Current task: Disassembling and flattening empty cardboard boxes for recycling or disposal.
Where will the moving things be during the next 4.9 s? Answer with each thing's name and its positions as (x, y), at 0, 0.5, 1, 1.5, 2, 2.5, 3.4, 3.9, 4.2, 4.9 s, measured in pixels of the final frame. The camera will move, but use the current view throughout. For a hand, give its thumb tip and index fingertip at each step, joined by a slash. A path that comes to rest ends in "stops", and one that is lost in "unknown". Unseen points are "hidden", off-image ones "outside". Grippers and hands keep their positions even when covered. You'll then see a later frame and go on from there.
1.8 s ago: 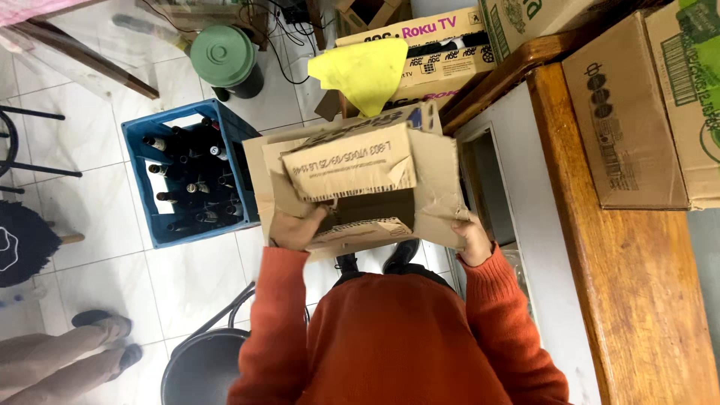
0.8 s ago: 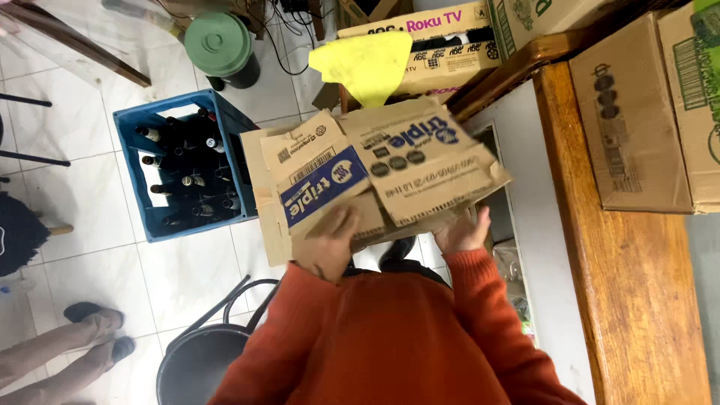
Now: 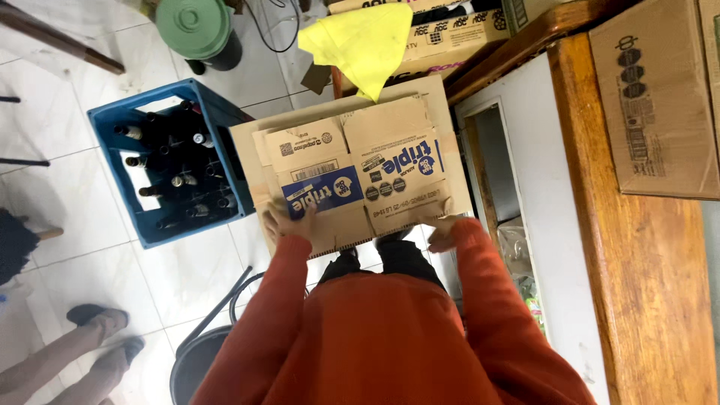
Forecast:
cardboard box with blue Triple print: (354, 180) (350, 182) (395, 217) (450, 325) outside outside outside outside outside hidden
cardboard box with green Gigante stripe: (713, 62) (713, 62) (713, 62) (713, 62) (713, 62) (713, 62) (713, 62) (713, 62) (713, 62) outside
left hand: (319, 205)/(272, 197) (308, 201)/(257, 200) (334, 203)/(303, 187) (420, 244)/(402, 203) outside/(519, 400) outside outside (498, 313)/(514, 297) (550, 192)/(558, 170) outside
right hand: (419, 209)/(423, 230) (405, 178)/(441, 168) (450, 253)/(465, 251) (457, 396)/(468, 400) outside outside outside (510, 322)/(511, 306) (581, 279)/(586, 261) outside

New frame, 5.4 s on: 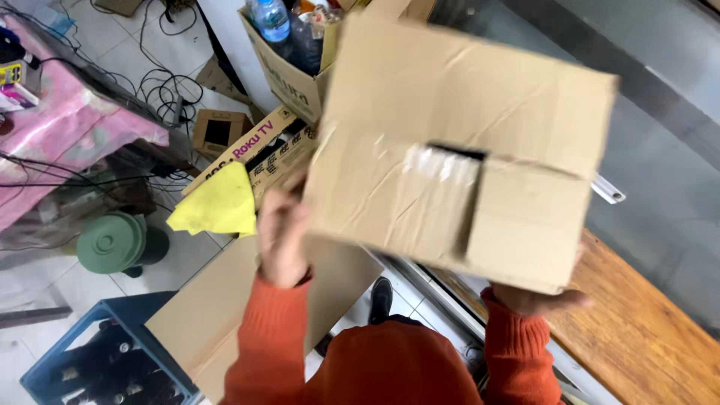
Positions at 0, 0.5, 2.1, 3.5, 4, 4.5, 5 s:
cardboard box with green Gigante stripe: (456, 158) (283, 274) (285, 294) (240, 284) (265, 276) (265, 294) (240, 282)
left hand: (304, 206)/(302, 201) (229, 326)/(208, 321) (202, 344)/(220, 329) (254, 302)/(168, 327) (245, 349)/(249, 325) (305, 355)/(290, 329) (363, 261)/(361, 237)
right hand: (568, 300)/(559, 219) (381, 290)/(371, 246) (363, 234)/(347, 233) (299, 288)/(305, 229) (343, 250)/(331, 235) (370, 277)/(372, 273) (422, 197)/(418, 197)

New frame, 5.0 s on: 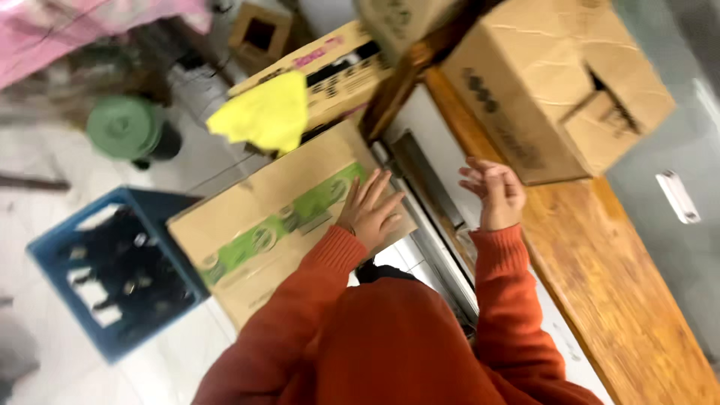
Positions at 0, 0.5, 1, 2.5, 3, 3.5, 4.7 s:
plain brown cardboard box with black stamps: (557, 90) (532, 87) (493, 166) (307, 227) (308, 229) (309, 228) (294, 185)
left hand: (400, 218)/(404, 193) (485, 62)/(448, 29) (411, 119)/(403, 127) (270, 254)/(230, 249) (273, 253)/(215, 246) (238, 250)/(222, 253) (206, 243)/(195, 233)
right hand: (487, 169)/(482, 168) (601, 159)/(620, 165) (605, 186)/(585, 182) (309, 239)/(337, 174) (328, 217)/(340, 171) (356, 206)/(350, 195) (339, 191)/(353, 148)

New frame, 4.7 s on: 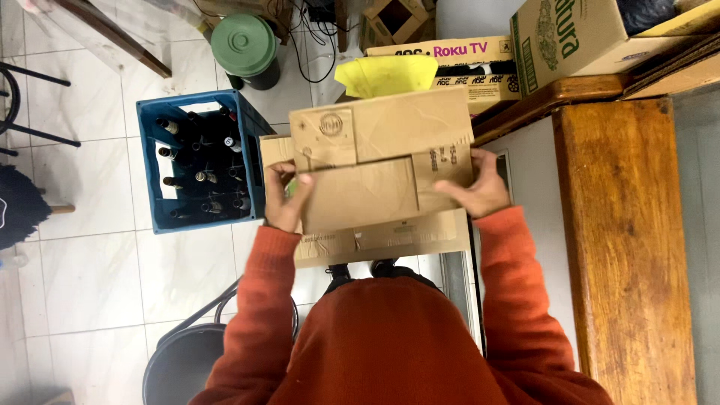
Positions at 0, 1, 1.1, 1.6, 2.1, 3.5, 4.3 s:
cardboard box with green Gigante stripe: (366, 239) (366, 239) (366, 239) (366, 239) (366, 239) (366, 239) (274, 153)
plain brown cardboard box with black stamps: (382, 163) (373, 185) (376, 183) (413, 195) (416, 201) (354, 206) (361, 206)
left hand: (305, 175)/(293, 163) (314, 192)/(284, 165) (306, 191)/(283, 164) (378, 261)/(380, 251) (358, 266)/(380, 245) (295, 216)/(258, 217) (294, 209)/(270, 203)
right hand: (438, 185)/(464, 154) (430, 205)/(461, 166) (437, 203)/(466, 163) (512, 173)/(463, 165) (474, 225)/(471, 205) (426, 210)/(454, 213) (442, 218)/(464, 216)

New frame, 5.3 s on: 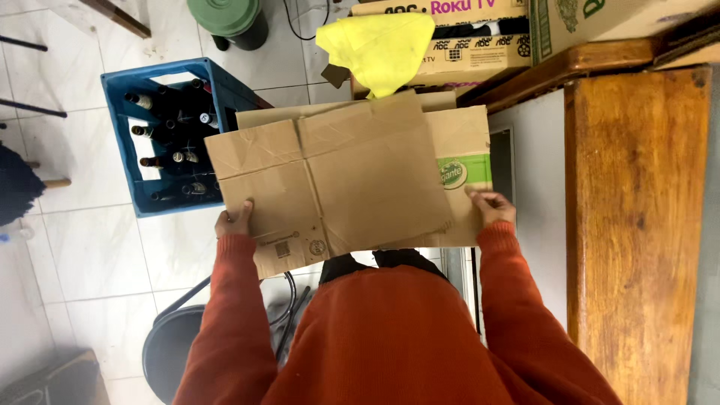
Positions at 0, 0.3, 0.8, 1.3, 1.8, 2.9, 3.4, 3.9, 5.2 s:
cardboard box with green Gigante stripe: (450, 174) (449, 204) (419, 272) outside outside outside outside hidden hidden
plain brown cardboard box with black stamps: (326, 180) (322, 176) (335, 160) (415, 183) (415, 183) (415, 183) (415, 183) (335, 179) (361, 178)
left hand: (250, 199)/(235, 209) (246, 188)/(223, 195) (255, 173)/(228, 163) (398, 284)/(403, 249) (430, 388)/(431, 359) outside (432, 391)/(470, 369) (350, 259)/(337, 219) (291, 239)/(294, 225)
right hand: (471, 193)/(479, 196) (480, 218)/(494, 216) (484, 332)/(490, 334) outside outside outside (444, 399)/(456, 380) (373, 258)/(373, 248) (453, 218)/(453, 199)

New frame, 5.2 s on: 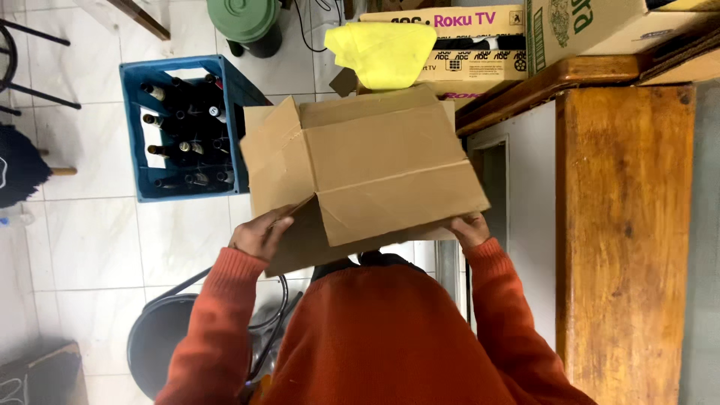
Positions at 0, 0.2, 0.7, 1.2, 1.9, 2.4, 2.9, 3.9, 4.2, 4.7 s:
plain brown cardboard box with black stamps: (362, 174) (371, 173) (377, 177) (380, 166) (377, 168) (378, 159) (368, 172) (389, 187) (381, 195) (375, 201)
left hand: (292, 221)/(295, 209) (270, 217)/(273, 213) (268, 147)/(263, 148) (278, 142)/(269, 130) (358, 183)/(344, 127) (395, 154)/(401, 119) (356, 114)/(352, 122) (361, 199)/(358, 173) (365, 177)/(360, 162) (361, 200)/(359, 150)
right hand: (448, 216)/(449, 198) (454, 206)/(460, 191) (478, 149)/(519, 119) (352, 216)/(365, 137) (446, 168)/(447, 158) (409, 189)/(419, 137) (415, 210)/(406, 181) (372, 199)/(379, 197) (379, 216)/(404, 223) (369, 217)/(379, 196)

